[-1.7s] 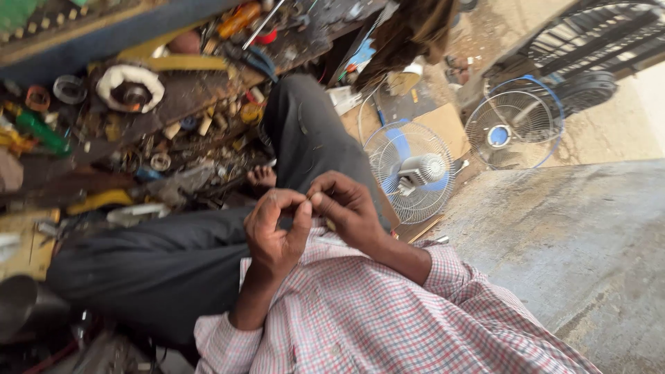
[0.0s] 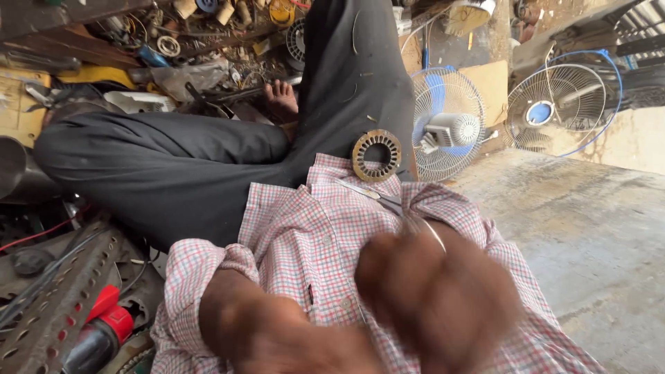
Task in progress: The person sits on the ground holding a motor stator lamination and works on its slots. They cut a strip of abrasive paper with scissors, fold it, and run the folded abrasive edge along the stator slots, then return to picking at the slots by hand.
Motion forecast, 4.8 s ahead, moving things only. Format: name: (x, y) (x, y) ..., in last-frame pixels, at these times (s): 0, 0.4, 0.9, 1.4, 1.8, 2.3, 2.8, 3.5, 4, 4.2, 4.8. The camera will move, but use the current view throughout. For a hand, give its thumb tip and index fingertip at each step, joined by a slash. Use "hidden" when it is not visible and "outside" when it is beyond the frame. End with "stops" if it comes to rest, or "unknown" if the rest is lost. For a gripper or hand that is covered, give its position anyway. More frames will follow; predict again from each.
round slotted metal motor stator: (376, 156) (376, 156) (376, 156) (376, 156) (379, 156) (381, 155) (382, 155) (365, 151) (366, 140) (364, 142) (362, 144)
small yellow-brown abrasive paper strip: (434, 235) (337, 156) (323, 145) (331, 151) (331, 149) (352, 159) (339, 154) (348, 155) hidden hidden hidden
right hand: (458, 366)/(431, 352) (353, 162)/(350, 157) (336, 150)/(334, 141) (342, 145)/(342, 143) (336, 160)/(339, 154) (353, 169)/(358, 146) (367, 175)/(387, 125) (398, 174)/(374, 117) (389, 166)/(375, 108) (387, 166)/(368, 109) (379, 167)/(358, 113)

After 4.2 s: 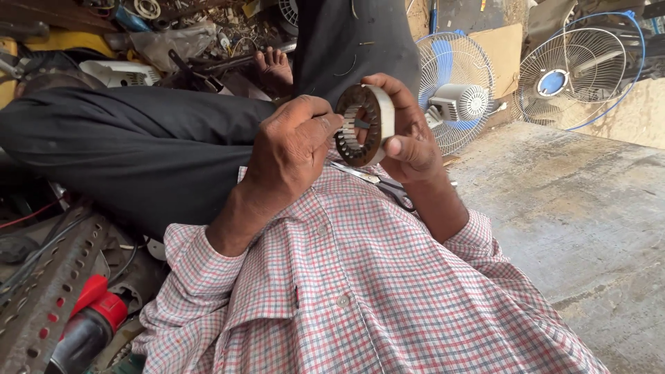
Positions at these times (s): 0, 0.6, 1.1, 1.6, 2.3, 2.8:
round slotted metal motor stator: (364, 125) (356, 128) (364, 123) (355, 127) (359, 125) (337, 104)
left hand: (331, 125)/(338, 117) (330, 129)/(334, 126) (332, 131)/(328, 118) (332, 126)/(332, 118) (337, 123)/(332, 120) (338, 144)/(328, 116)
right hand: (389, 146)/(369, 81) (380, 148)/(358, 86) (389, 136)/(366, 86) (377, 140)/(358, 85) (382, 140)/(362, 85) (368, 117)/(350, 69)

